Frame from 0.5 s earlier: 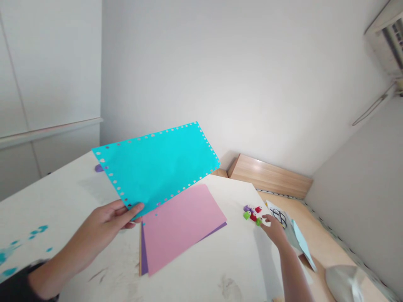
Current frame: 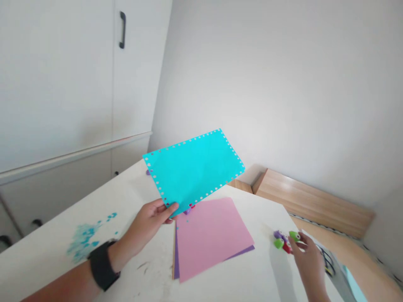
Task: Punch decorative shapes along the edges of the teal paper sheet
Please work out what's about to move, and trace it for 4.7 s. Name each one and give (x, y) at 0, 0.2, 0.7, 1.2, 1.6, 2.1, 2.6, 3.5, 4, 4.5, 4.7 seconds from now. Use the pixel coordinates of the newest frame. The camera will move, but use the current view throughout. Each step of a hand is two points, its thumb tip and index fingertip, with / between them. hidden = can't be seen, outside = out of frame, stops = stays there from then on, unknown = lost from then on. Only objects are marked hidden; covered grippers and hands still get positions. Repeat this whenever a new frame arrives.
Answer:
teal paper sheet: (194, 170) (196, 167) (198, 168) (205, 169) (205, 169) (205, 168) (199, 170) (210, 201) (197, 194) (203, 181) (201, 183)
green craft punch: (263, 226) (248, 212) (192, 213) (191, 216) (192, 216) (189, 217) (190, 215) (186, 217) (186, 219) stops
left hand: (179, 205)/(179, 207) (177, 203)/(179, 204) (177, 206)/(179, 209) (179, 209)/(178, 215) (178, 209)/(179, 213) (179, 210)/(177, 217) (180, 211)/(179, 216) (183, 213)/(182, 218) (183, 216)/(184, 219) (184, 219)/(181, 224) (184, 218)/(182, 224)

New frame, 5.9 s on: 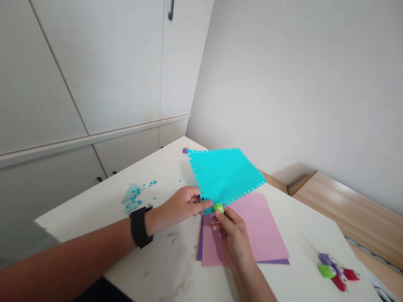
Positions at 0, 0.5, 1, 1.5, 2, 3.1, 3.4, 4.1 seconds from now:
teal paper sheet: (224, 174) (212, 168) (207, 162) (220, 175) (248, 193) (256, 208) (259, 209) (250, 196)
green craft punch: (219, 209) (222, 209) (213, 205) hidden hidden (218, 197) stops
green craft punch: (327, 271) (327, 271) (327, 271) (327, 271) (327, 271) (327, 271) (328, 270) (242, 229)
left hand: (213, 204)/(208, 209) (209, 192)/(207, 194) (203, 182)/(204, 184) (209, 194)/(212, 197) (215, 209)/(210, 213) (232, 208)/(226, 200) (234, 212)/(228, 207) (230, 206)/(223, 205)
right hand: (219, 211)/(215, 211) (228, 207)/(222, 205) (212, 207)/(215, 202) (249, 187)/(238, 186) (264, 210)/(268, 205) (329, 273)/(326, 264) (328, 275)/(322, 259) (239, 231)/(237, 226)

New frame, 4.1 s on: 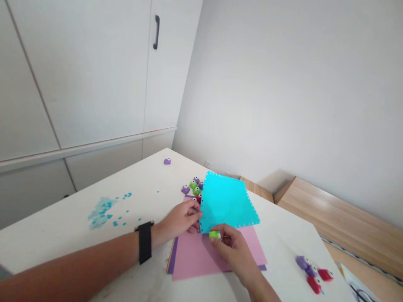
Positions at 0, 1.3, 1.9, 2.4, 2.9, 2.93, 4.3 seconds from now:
green craft punch: (215, 236) (211, 236) (209, 240) (206, 241) (206, 241) (206, 241) (215, 230)
left hand: (205, 213)/(200, 214) (205, 216)/(202, 215) (207, 223)/(205, 211) (207, 223)/(205, 209) (210, 226)/(207, 217) (209, 226)/(207, 217) (210, 219)/(207, 211)
right hand: (212, 238)/(212, 234) (218, 248)/(207, 237) (215, 256)/(202, 239) (227, 232)/(224, 222) (223, 238)/(215, 229) (221, 239)/(214, 230) (214, 235)/(218, 230)

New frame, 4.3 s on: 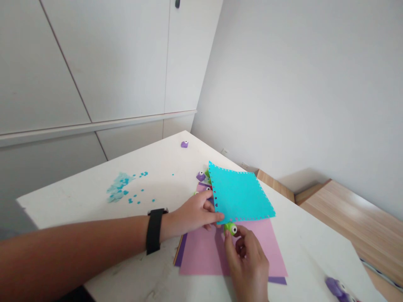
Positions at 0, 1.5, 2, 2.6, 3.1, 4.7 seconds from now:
left hand: (226, 217)/(222, 205) (227, 222)/(228, 221) (227, 222)/(227, 228) (225, 226)/(222, 228) (225, 228)/(222, 228) (226, 218)/(224, 221)
right hand: (229, 236)/(234, 229) (232, 235)/(233, 230) (231, 235)/(229, 227) (228, 240)/(225, 230) (229, 239)/(224, 234) (232, 236)/(229, 221)

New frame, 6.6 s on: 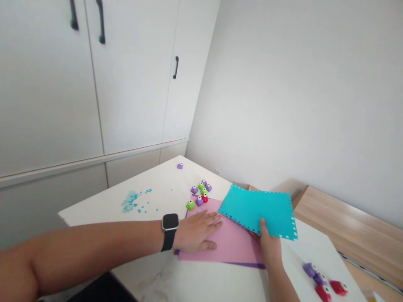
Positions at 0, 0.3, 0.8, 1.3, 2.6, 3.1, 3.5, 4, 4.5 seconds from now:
teal paper sheet: (251, 209) (254, 211) (254, 211) (254, 211) hidden hidden (247, 239) stops
green craft punch: (190, 206) (190, 206) (190, 206) (190, 206) (190, 206) (182, 200) (184, 185) (185, 186) (187, 188)
green craft punch: hidden hidden hidden hidden hidden hidden hidden (216, 196) (208, 199)
left hand: (216, 251)/(226, 225) (213, 247)/(219, 221) (205, 237)/(212, 218) (201, 237)/(207, 213) (157, 230)/(169, 205) (184, 208)/(186, 197) (184, 187)/(187, 183) (187, 195)/(194, 184) (191, 196)/(195, 186)

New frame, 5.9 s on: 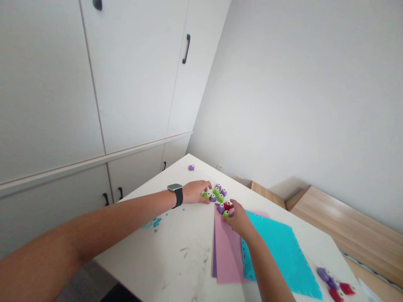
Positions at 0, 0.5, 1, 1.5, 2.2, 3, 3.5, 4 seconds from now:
green craft punch: (206, 195) (206, 192) (207, 183) (210, 184) stops
green craft punch: (226, 214) (225, 207) (226, 200) stops
red craft punch: (229, 206) (228, 203) (230, 196) (229, 193) stops
purple craft punch: (220, 209) (218, 205) (217, 205) (217, 205) (218, 199) (217, 197) stops
purple craft punch: (213, 198) (211, 194) (211, 184) (216, 184) stops
left hand: (210, 203)/(211, 190) (212, 198)/(211, 191) (211, 187)/(210, 181) (214, 189)/(214, 185) (213, 196)/(219, 198) (173, 209)/(172, 210) (137, 209)/(147, 201) (165, 218)/(169, 193)
right hand: (225, 217)/(229, 200) (224, 210)/(227, 195) (227, 202)/(229, 191) (223, 203)/(226, 196) (221, 202)/(222, 197) (220, 194)/(221, 188) (157, 223)/(164, 205) (214, 223)/(217, 206)

